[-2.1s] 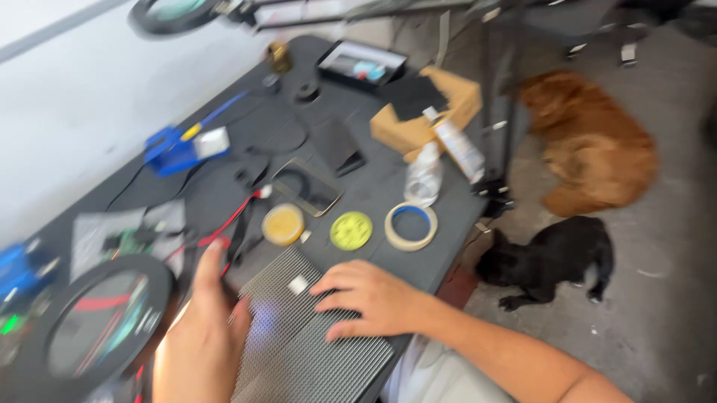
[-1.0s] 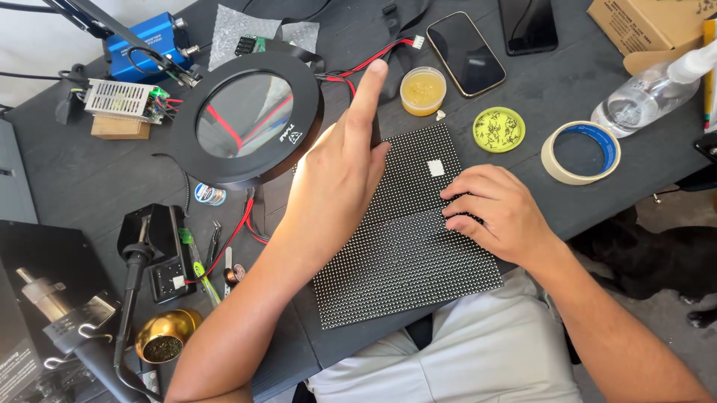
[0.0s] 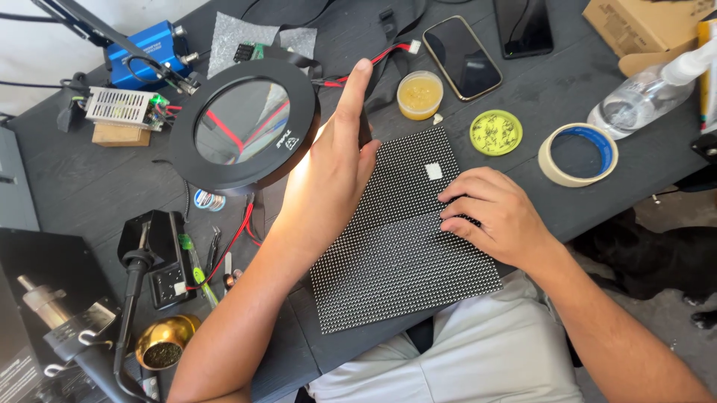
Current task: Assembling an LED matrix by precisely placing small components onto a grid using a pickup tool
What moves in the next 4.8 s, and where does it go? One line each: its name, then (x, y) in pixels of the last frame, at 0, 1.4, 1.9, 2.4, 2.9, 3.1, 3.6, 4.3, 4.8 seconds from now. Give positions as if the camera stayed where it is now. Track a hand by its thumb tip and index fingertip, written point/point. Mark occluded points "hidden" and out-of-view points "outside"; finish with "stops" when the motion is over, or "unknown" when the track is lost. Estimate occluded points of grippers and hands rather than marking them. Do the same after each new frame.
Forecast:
left hand: (371, 150)/(359, 68) (379, 151)/(347, 71) (379, 154)/(348, 73) (379, 155)/(347, 73) (380, 155)/(350, 75) (380, 155)/(352, 75) (382, 155)/(359, 76) (377, 152)/(367, 68) (382, 138)/(369, 62)
right hand: (444, 225)/(445, 219) (456, 234)/(465, 227) (454, 232)/(466, 226) (454, 232)/(466, 227) (454, 229)/(468, 226) (454, 229)/(468, 226) (454, 226)/(468, 226) (442, 216)/(456, 219) (441, 211)/(451, 213)

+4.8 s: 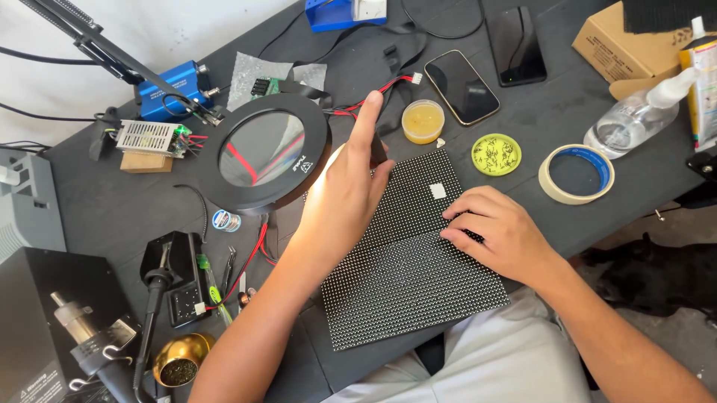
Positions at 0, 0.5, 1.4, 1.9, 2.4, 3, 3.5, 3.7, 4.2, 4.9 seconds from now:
black pen-shaped tool with light: (378, 150) (381, 148) (381, 149) (395, 154) (396, 143) stops
left hand: (385, 162)/(372, 95) (390, 164)/(372, 99) (389, 167)/(373, 101) (403, 170)/(394, 101) (408, 165)/(398, 98) (402, 165)/(389, 93) (402, 165)/(388, 90) (402, 164)/(387, 90) (403, 166)/(391, 91) (404, 161)/(397, 81)
right hand: (444, 229)/(453, 231) (444, 227)/(454, 231) (444, 228)/(454, 232) (450, 238)/(462, 237) (455, 239)/(466, 237) (454, 238)/(466, 237) (454, 238)/(465, 238) (455, 238)/(465, 238) (456, 239)/(468, 237) (448, 234)/(459, 231)

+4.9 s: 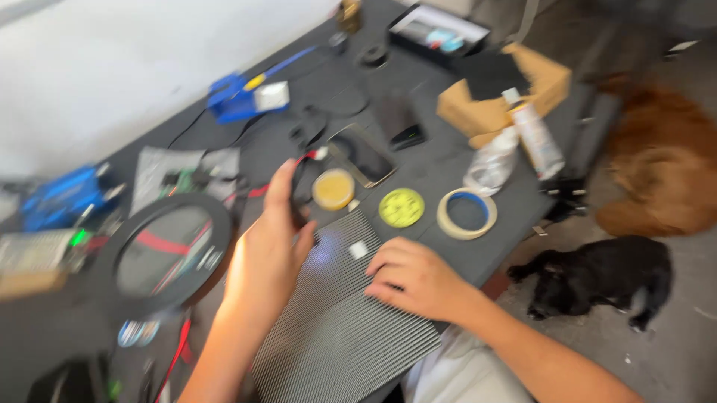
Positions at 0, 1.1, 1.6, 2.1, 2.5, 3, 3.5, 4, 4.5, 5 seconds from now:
black pen-shaped tool with light: (298, 217) (300, 210) (305, 209) (304, 209) (305, 209) (303, 209) (301, 207) (301, 208) (307, 211) (312, 215)
left hand: (312, 232)/(290, 165) (315, 224)/(290, 162) (318, 222)/(295, 162) (319, 223)/(296, 160) (320, 223)/(297, 160) (319, 220)/(293, 159) (314, 217)/(287, 157) (316, 219)/(288, 158) (322, 227)/(296, 162) (328, 230)/(299, 170)

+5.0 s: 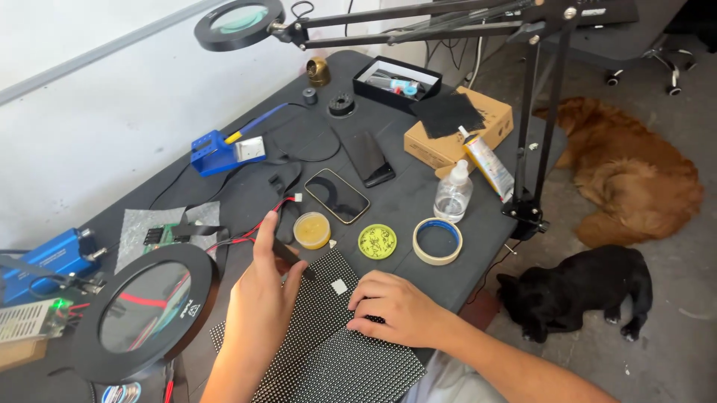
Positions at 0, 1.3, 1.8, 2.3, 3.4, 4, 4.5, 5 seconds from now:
black pen-shaped tool with light: (287, 256) (289, 241) (276, 243) (275, 243) (288, 244) stops
left hand: (303, 269)/(271, 216) (307, 262)/(276, 205) (295, 256)/(265, 200) (291, 259)/(264, 205) (300, 261)/(282, 206) (306, 263)/(288, 209) stops
right hand: (348, 327)/(359, 322) (345, 326)/(357, 321) (338, 325)/(345, 319) (337, 324)/(344, 321) (337, 326)/(345, 322) (344, 328)/(356, 323) stops

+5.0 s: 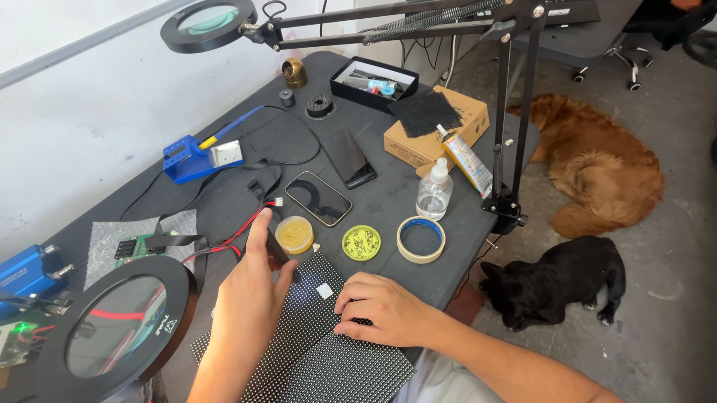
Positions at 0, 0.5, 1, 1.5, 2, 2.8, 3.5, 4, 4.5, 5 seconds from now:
black pen-shaped tool with light: (277, 250) (279, 250) (278, 250) (279, 251) (276, 252) (271, 246) (273, 245) (283, 248) (293, 238) (292, 239)
left hand: (293, 269)/(267, 216) (296, 269)/(270, 215) (294, 269)/(269, 215) (293, 269)/(268, 214) (292, 267)/(264, 208) (290, 259)/(255, 207) (291, 260)/(259, 209) (300, 258)/(270, 204) (307, 252)/(287, 210) (307, 257)/(281, 203)

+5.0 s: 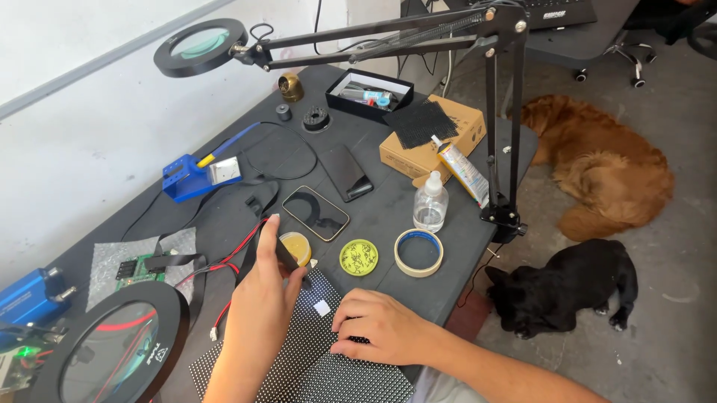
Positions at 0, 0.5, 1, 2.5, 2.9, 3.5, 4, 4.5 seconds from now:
right hand: (331, 351)/(345, 344) (330, 351)/(345, 345) (330, 353)/(344, 346) (331, 351)/(346, 344) (331, 352)/(345, 346) (322, 349)/(331, 341) stops

